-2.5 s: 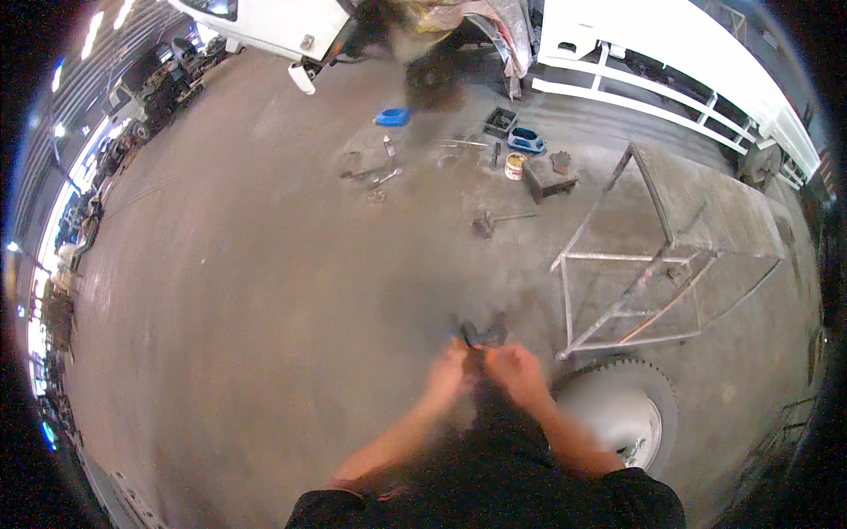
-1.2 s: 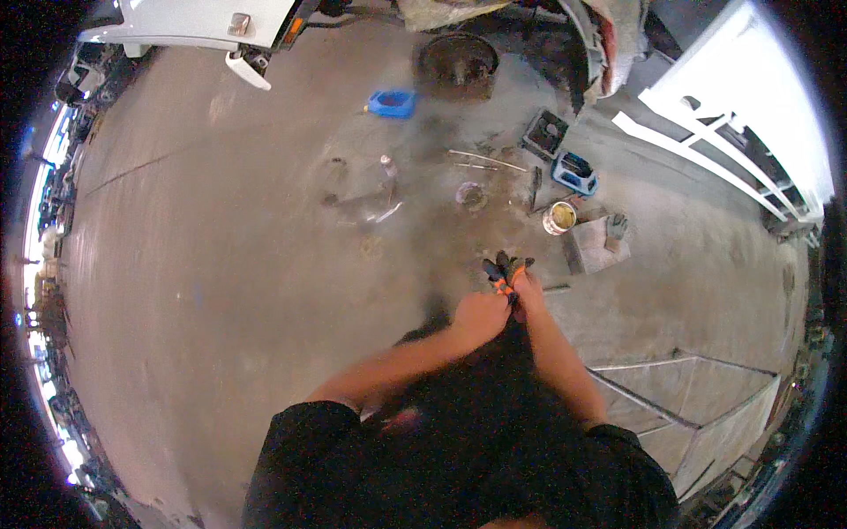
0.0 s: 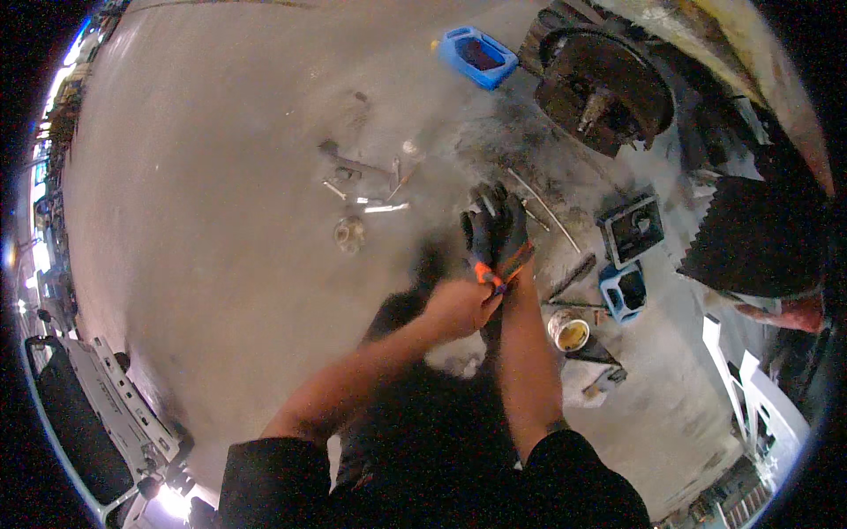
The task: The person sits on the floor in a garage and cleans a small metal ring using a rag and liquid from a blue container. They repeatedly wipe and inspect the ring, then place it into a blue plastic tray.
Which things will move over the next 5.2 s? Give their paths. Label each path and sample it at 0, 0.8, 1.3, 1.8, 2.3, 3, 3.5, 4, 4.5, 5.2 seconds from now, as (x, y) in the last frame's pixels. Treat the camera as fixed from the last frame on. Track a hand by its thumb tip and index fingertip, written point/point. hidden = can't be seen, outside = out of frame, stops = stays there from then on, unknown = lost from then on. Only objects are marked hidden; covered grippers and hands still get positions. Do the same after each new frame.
left hand: (499, 298)/(482, 301) (482, 180)/(474, 179) (451, 169)/(451, 163) (438, 181)/(445, 173) (434, 133)/(435, 121) (432, 137)/(446, 129) (423, 119)/(436, 122) (456, 105)/(461, 109) (459, 73)/(496, 61) (551, 33)/(551, 25)
right hand: (505, 219)/(495, 216) (519, 127)/(511, 121) (454, 151)/(448, 156) (447, 163)/(443, 160) (409, 180)/(409, 171) (418, 176)/(418, 167) (430, 168)/(429, 160) (411, 154)/(407, 154) (431, 139)/(431, 141) (539, 218)/(552, 216)

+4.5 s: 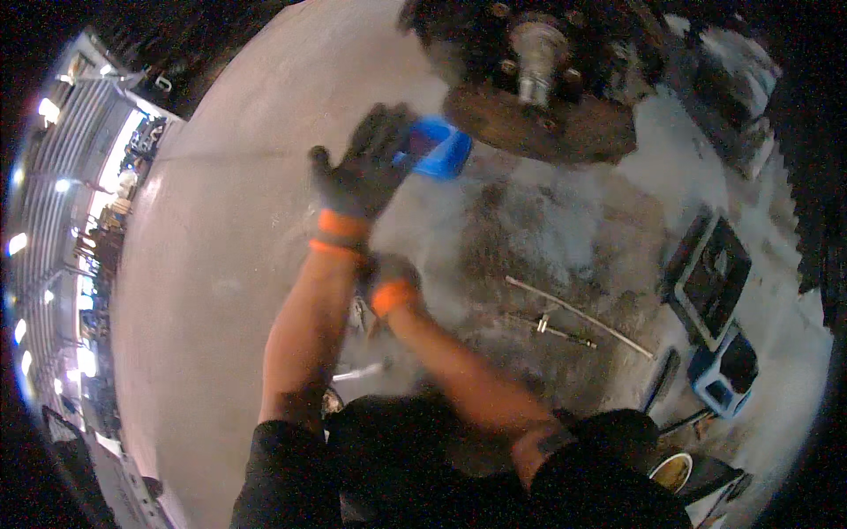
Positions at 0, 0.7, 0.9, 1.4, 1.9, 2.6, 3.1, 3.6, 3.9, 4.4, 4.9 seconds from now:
metal ring: hidden hidden hidden hidden (401, 311) (348, 339) (366, 392) (436, 357) (420, 338) (426, 350) (419, 357)
dirty purple rag: (513, 386) (513, 386) (513, 386) (513, 386) (513, 386) (507, 411) (479, 382) (450, 378) (415, 374) (421, 350) (375, 386)
left hand: (313, 142)/(375, 104) (494, 73)/(492, 66) (489, 73)/(488, 65) (464, 101)/(465, 89) (378, 324)/(388, 312) (327, 370)/(331, 347) (317, 406)/(335, 389) (364, 384)/(389, 368) (408, 410)/(442, 392) (362, 361)/(371, 337) (340, 404)/(332, 373)
right hand: (354, 267)/(364, 271) (570, 342)/(594, 330) (599, 378)/(625, 376) (664, 454)/(673, 452) (658, 459)/(663, 442) (512, 425)/(503, 410) (472, 396)/(469, 367) (427, 386)/(440, 347) (400, 417)/(404, 391) (388, 417)/(397, 397) (371, 420)/(382, 421)

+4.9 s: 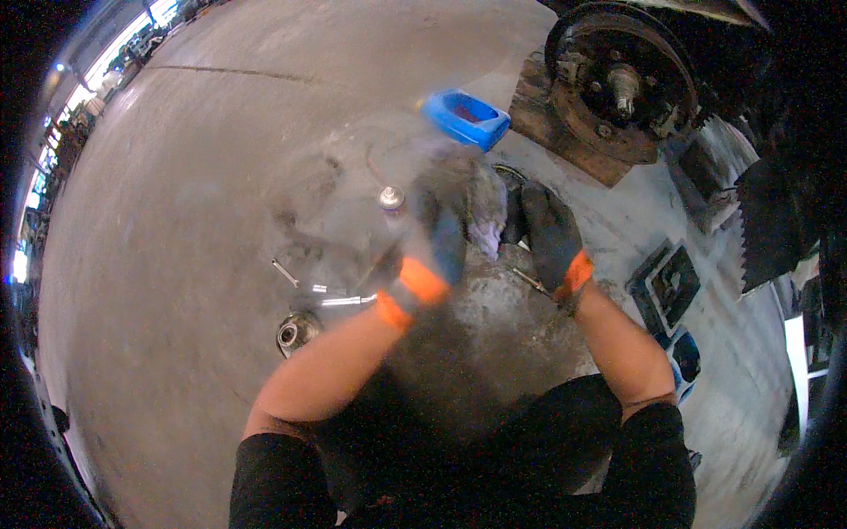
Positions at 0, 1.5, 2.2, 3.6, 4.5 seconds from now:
metal ring: (510, 197) (517, 216) (507, 236) (458, 235) (480, 247)
dirty purple rag: (476, 205) (486, 229) (474, 246) (467, 222) (538, 198)
left hand: (460, 199)/(457, 174) (472, 205)/(489, 179) (472, 208)/(479, 187) (393, 174)/(462, 174) (458, 191)/(514, 213)
right hand: (524, 188)/(507, 212) (536, 203)/(508, 194) (555, 194)/(505, 210) (496, 213)/(503, 188) (541, 194)/(557, 171)

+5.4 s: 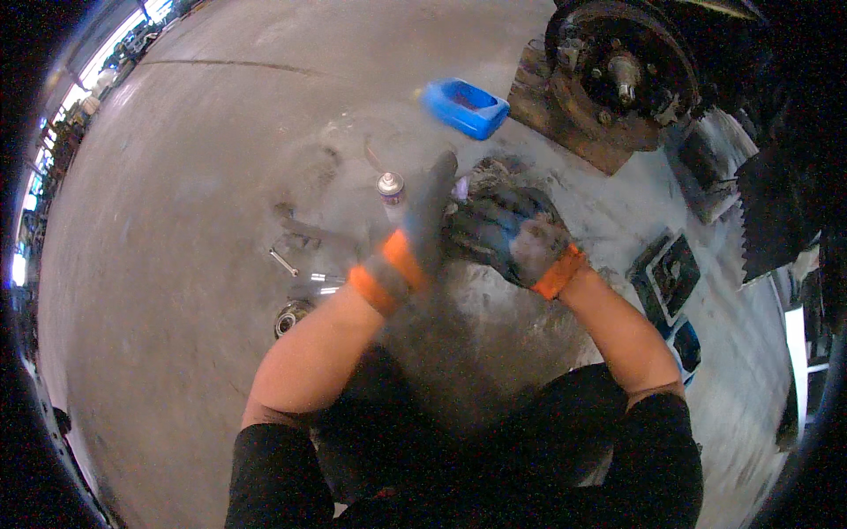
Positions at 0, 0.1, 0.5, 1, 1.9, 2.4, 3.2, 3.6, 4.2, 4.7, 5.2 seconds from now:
metal ring: hidden hidden hidden (450, 212) (470, 218) (480, 222) (482, 201) (483, 195) (448, 176) (460, 197) (473, 197)
dirty purple rag: (492, 185) (482, 188) (487, 272) (507, 210) (494, 250) (487, 255) (510, 247) (511, 246) (560, 197) (495, 190) (500, 202)
left hand: (445, 154)/(500, 178) (444, 151)/(491, 175) (468, 185)/(478, 166) (397, 155)/(466, 167) (459, 176)/(477, 157) (463, 176)/(496, 191) (509, 246)/(493, 145) (507, 238)/(479, 128) (379, 146)/(456, 124) (436, 127)/(510, 156) (460, 133)/(519, 161)
right hand: (484, 241)/(461, 214) (474, 243)/(451, 216) (476, 230)/(462, 218) (541, 176)/(516, 160) (493, 206)/(477, 186) (494, 261)/(466, 246) (525, 188)/(486, 182) (528, 196)/(499, 188) (548, 193)/(547, 166) (479, 190)/(476, 161) (487, 214)/(482, 188)

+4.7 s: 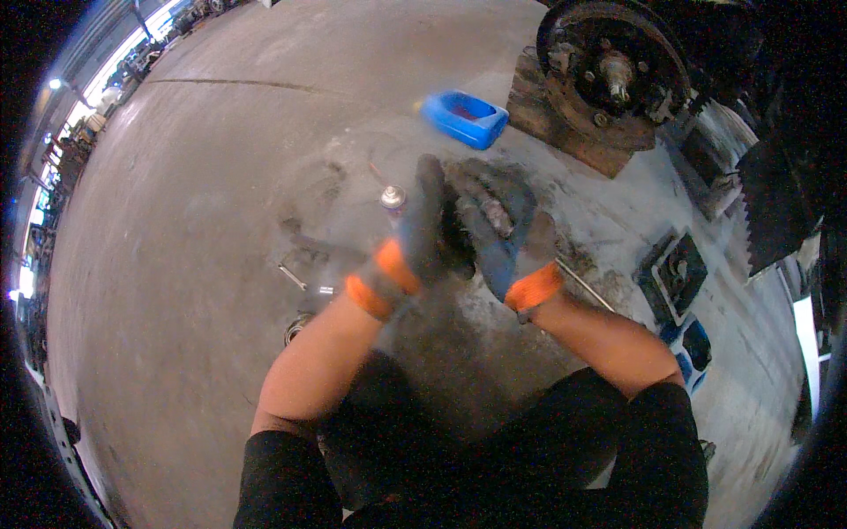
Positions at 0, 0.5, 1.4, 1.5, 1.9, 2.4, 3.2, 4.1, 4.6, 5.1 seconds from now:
metal ring: (451, 218) (465, 218) (456, 255) (461, 256) (481, 260) (470, 259) (452, 205) (428, 189) (466, 187) (452, 189)
dirty purple rag: (487, 209) (491, 222) (482, 249) (485, 263) (511, 300) (501, 239) (488, 255) (527, 201) (509, 196) (484, 208)
left hand: (423, 148)/(501, 173) (447, 153)/(512, 177) (431, 177)/(493, 205) (440, 186)/(498, 218) (489, 228)/(527, 229) (457, 197)/(513, 204) (413, 189)/(438, 162) (378, 165)/(411, 137) (442, 171)/(453, 134) (430, 179)/(431, 135)
right hand: (470, 211)/(466, 180) (479, 235)/(473, 208) (468, 263)/(450, 234) (472, 289)/(451, 261) (519, 306)/(496, 273) (496, 246)/(486, 226) (478, 258)/(465, 240) (544, 195)/(538, 162) (526, 196)/(525, 165) (494, 230)/(492, 195)

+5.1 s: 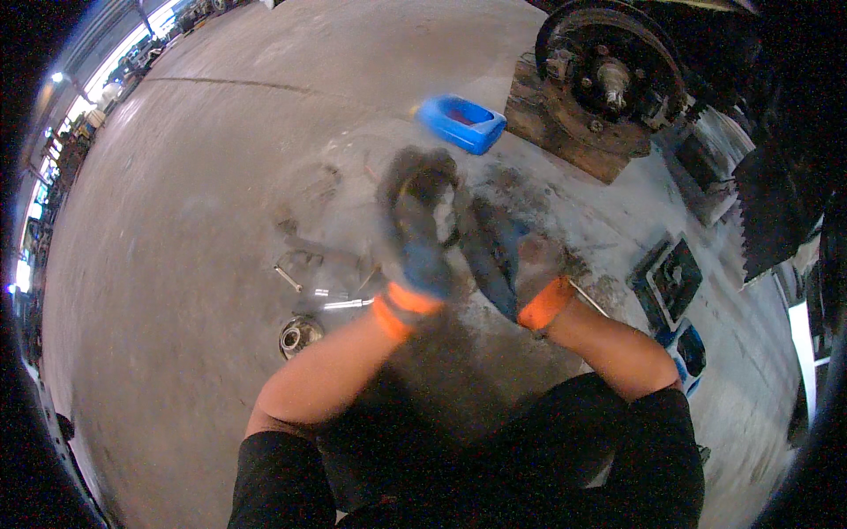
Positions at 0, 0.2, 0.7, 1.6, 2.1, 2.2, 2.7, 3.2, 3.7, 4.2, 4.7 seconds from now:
metal ring: (430, 205) (417, 193) (448, 206) (416, 247) (384, 212) (385, 213) (406, 216) (429, 253) (447, 323) (450, 233) (482, 245)
dirty purple rag: (466, 222) (487, 251) (461, 238) (472, 255) (485, 209) (491, 206) (475, 258) (481, 309) (485, 363) (489, 289) (494, 286)
left hand: (407, 196)/(411, 149) (374, 163)/(395, 137) (434, 170)/(442, 149) (422, 249)/(428, 185) (332, 188)/(391, 169) (343, 182)/(406, 173) (390, 191)/(419, 166) (424, 216)/(440, 191) (446, 316)/(463, 266) (401, 218)/(446, 163) (463, 225)/(490, 195)
right hand: (476, 244)/(475, 208) (482, 240)/(478, 212) (471, 236)/(444, 209) (502, 207)/(461, 201) (514, 191)/(486, 171) (517, 194)/(490, 175) (478, 225)/(461, 212) (460, 282)/(449, 257) (469, 315)/(442, 300) (486, 253)/(456, 237) (484, 269)/(472, 241)

